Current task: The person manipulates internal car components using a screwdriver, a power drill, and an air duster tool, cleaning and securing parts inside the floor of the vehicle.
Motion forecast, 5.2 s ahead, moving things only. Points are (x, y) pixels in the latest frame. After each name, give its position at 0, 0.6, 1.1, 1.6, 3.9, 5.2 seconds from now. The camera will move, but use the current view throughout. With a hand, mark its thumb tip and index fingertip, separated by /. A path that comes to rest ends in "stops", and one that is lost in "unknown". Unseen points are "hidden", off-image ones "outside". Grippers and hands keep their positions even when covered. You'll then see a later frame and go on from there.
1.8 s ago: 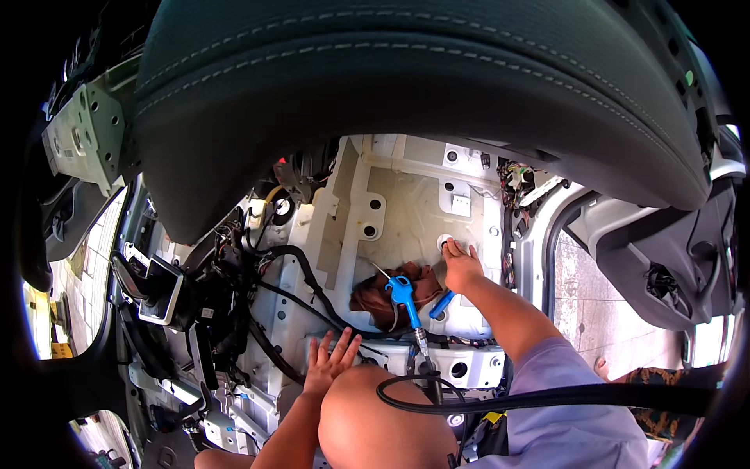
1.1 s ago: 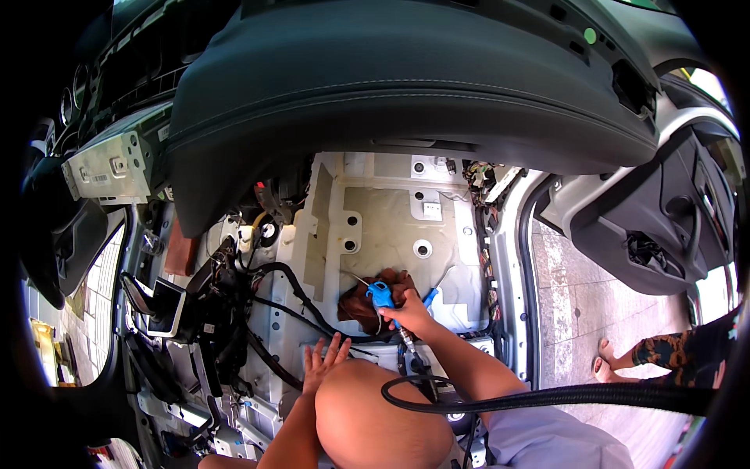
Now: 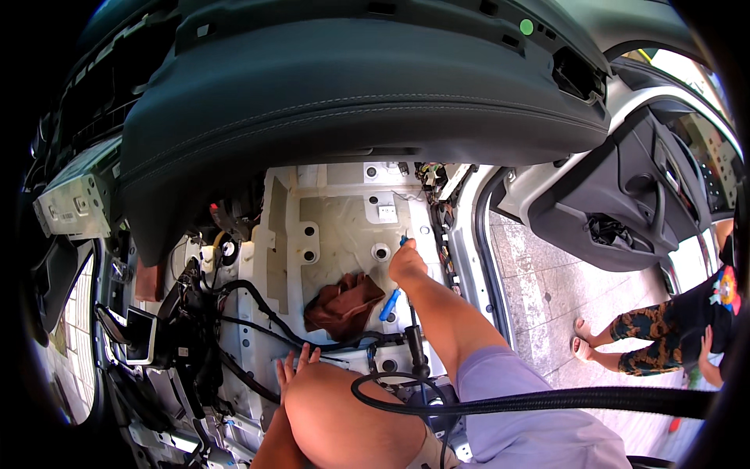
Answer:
blue air duster gun: (404, 240) (464, 198) (449, 204) (451, 206) (447, 205) (467, 270)
right hand: (398, 258)/(408, 249) (462, 209)/(469, 214) (455, 217)/(458, 203) (446, 218)/(457, 212) (459, 227)/(466, 228) (471, 281)/(486, 279)

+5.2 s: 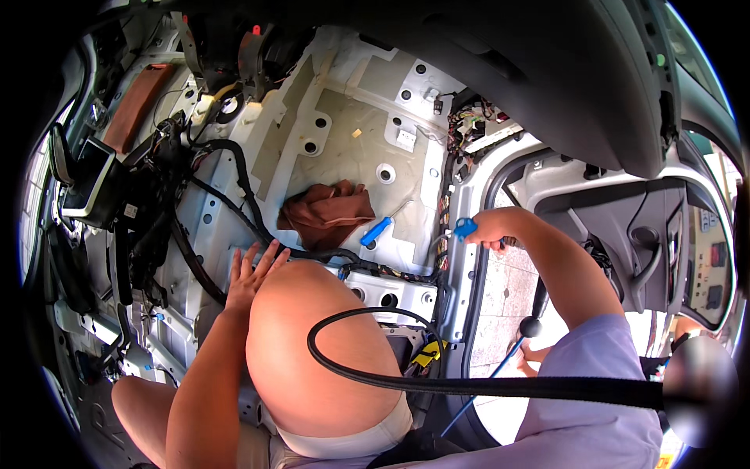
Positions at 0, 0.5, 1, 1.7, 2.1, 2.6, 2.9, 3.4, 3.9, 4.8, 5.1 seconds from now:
blue air duster gun: (465, 229) (513, 259) (498, 261) (489, 170) (456, 148) (407, 89) (398, 81) (464, 119) (389, 134) (484, 417) (512, 424)
black plastic air duct: (121, 267) (121, 267) (121, 267) (121, 267) (121, 267) (121, 267) (121, 267) (121, 267) (121, 267) (110, 267) (146, 337)
left hand: (283, 289)/(283, 251) (269, 291)/(273, 263) (267, 293)/(274, 266) (265, 300)/(275, 279) (269, 304)/(279, 279) (273, 305)/(281, 279) (277, 306)/(284, 279) (285, 300)/(290, 275) (180, 355)/(177, 326) (136, 342)/(119, 290) (137, 417)/(131, 350)
right hand: (467, 240)/(483, 245) (510, 276)/(525, 280) (491, 272)/(504, 281) (479, 175)/(488, 182) (444, 154)/(451, 159) (393, 95)/(398, 102) (385, 93)/(395, 100) (453, 149)/(461, 153) (390, 152)/(401, 157) (479, 457)/(447, 412) (506, 459)/(477, 419)

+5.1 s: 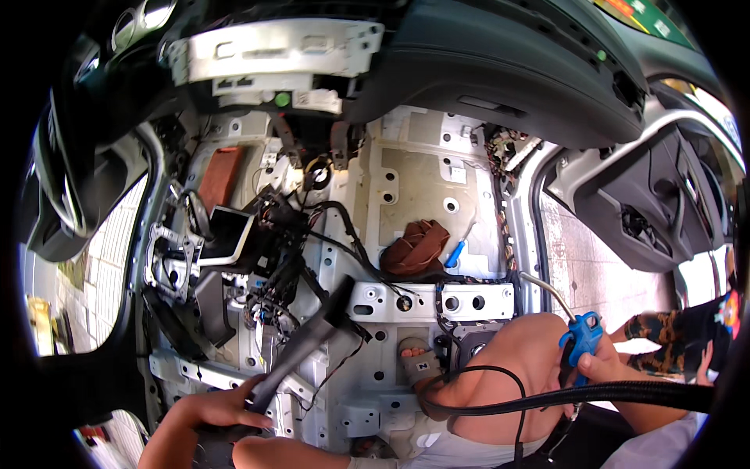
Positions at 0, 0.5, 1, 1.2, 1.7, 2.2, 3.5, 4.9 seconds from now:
blue air duster gun: (584, 335) (551, 322) (524, 293) (527, 298) (530, 290) (551, 295) (425, 281) (318, 290)
black plastic air duct: (307, 340) (409, 254) (444, 202) (472, 181) (472, 181) (472, 181) hidden hidden
brown cloth: (415, 247) (415, 247) (415, 247) (415, 247) (441, 231) (447, 238) (255, 428) (255, 428)
dark foam floor panel: (199, 451) (199, 451) (199, 451) (199, 451) (199, 451) (199, 451) (199, 451) outside
left hand: (272, 426)/(259, 377) (430, 229)/(429, 259) (406, 188)/(402, 181) (428, 225)/(419, 210) (448, 251)/(424, 228) (452, 260)/(449, 244) (248, 431)/(228, 417) unknown
right hand: (586, 359)/(560, 344) (556, 343)/(523, 345) (530, 313)/(503, 307) (526, 320)/(506, 314) (539, 308)/(512, 309) (553, 311)/(524, 311) (419, 290)/(409, 285) (322, 295)/(330, 305)

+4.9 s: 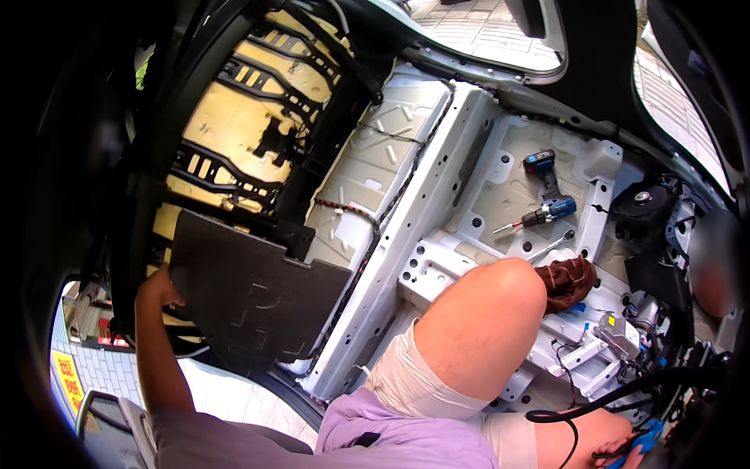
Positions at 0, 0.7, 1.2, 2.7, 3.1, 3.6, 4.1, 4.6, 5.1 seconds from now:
blue air duster gun: (643, 440) outside outside (356, 402) (340, 397) (333, 410) (382, 434) (379, 423) (379, 427)
dark foam floor panel: (255, 295) (200, 237) hidden hidden hidden hidden hidden hidden hidden
left hand: (183, 299)/(169, 262) (465, 126)/(463, 98) (462, 111)/(469, 90) (472, 123)/(482, 119) (473, 133)/(483, 133) (476, 133)/(489, 133) (479, 135)/(492, 135) (456, 96)/(476, 85) (445, 101)/(447, 87)
right hand: (641, 446)/(628, 436) outside outside (349, 400)/(372, 386) (333, 396)/(349, 386) (327, 413)/(350, 406) (375, 435)/(397, 418) (370, 424)/(393, 408) (369, 433)/(391, 417)

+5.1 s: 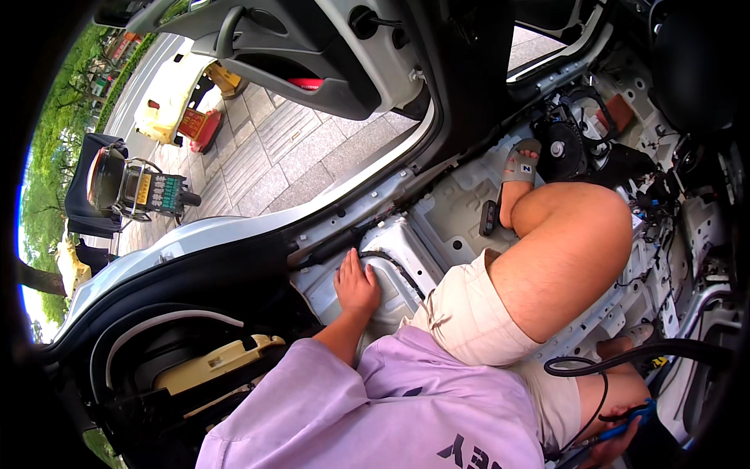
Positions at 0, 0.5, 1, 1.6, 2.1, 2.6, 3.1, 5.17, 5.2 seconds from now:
blue air duster gun: (637, 413) (639, 410) (642, 407) (647, 349) (357, 260) (365, 234) (642, 134) (589, 255) (587, 250)
blue and black power drill: (490, 219) (490, 219) (490, 219) (490, 219) (490, 219) (490, 219) hidden (483, 271) (484, 272)
left hand: (369, 267)/(350, 251) (367, 267)/(348, 251) (366, 271)/(349, 254) (368, 271)/(354, 254) (378, 274)/(362, 256) (378, 276)/(362, 256) (364, 276)/(351, 257) (483, 277)/(494, 258) (484, 277)/(495, 258)
right hand: (642, 417)/(631, 407) (642, 412)/(634, 400) (634, 415)/(631, 407) (647, 360)/(654, 335) (385, 280)/(394, 270) (394, 264)/(407, 253) (634, 196)/(615, 188) (574, 268)/(573, 277) (573, 262)/(573, 271)

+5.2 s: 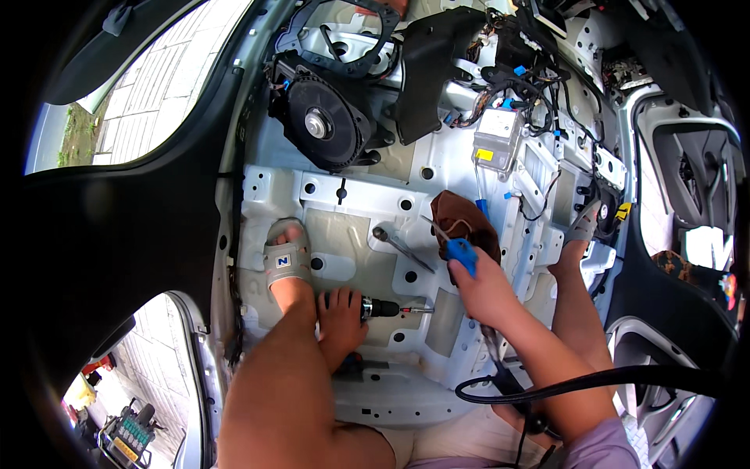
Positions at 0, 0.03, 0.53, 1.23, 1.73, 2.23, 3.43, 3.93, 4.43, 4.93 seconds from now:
blue air duster gun: (462, 253) (453, 248) (419, 234) (413, 241) (412, 221) (324, 218) (341, 224) (334, 237) stops
blue and black power drill: (357, 317) (359, 316) (356, 313) (356, 315) (354, 316) (357, 316) (338, 313) (337, 320) stops
round black speaker: (321, 122) (321, 122) (321, 122) (321, 122) (321, 122) (321, 122) (321, 122) (321, 122) (298, 98) (276, 19)
left hand: (363, 322)/(356, 295) (364, 322)/(358, 295) (362, 324)/(356, 295) (364, 325)/(357, 295) (364, 325)/(357, 296) (367, 326)/(361, 295) (338, 313)/(325, 284) (289, 306)/(270, 255) (207, 383)/(190, 268) (267, 299)/(260, 254)
right hand: (452, 269)/(460, 269) (445, 260)/(454, 261) (413, 246)/(424, 246) (412, 258)/(425, 246) (409, 234)/(424, 226) (335, 232)/(347, 221) (343, 226)/(343, 234) (362, 141)/(384, 99) (349, 67)/(347, 63) outside

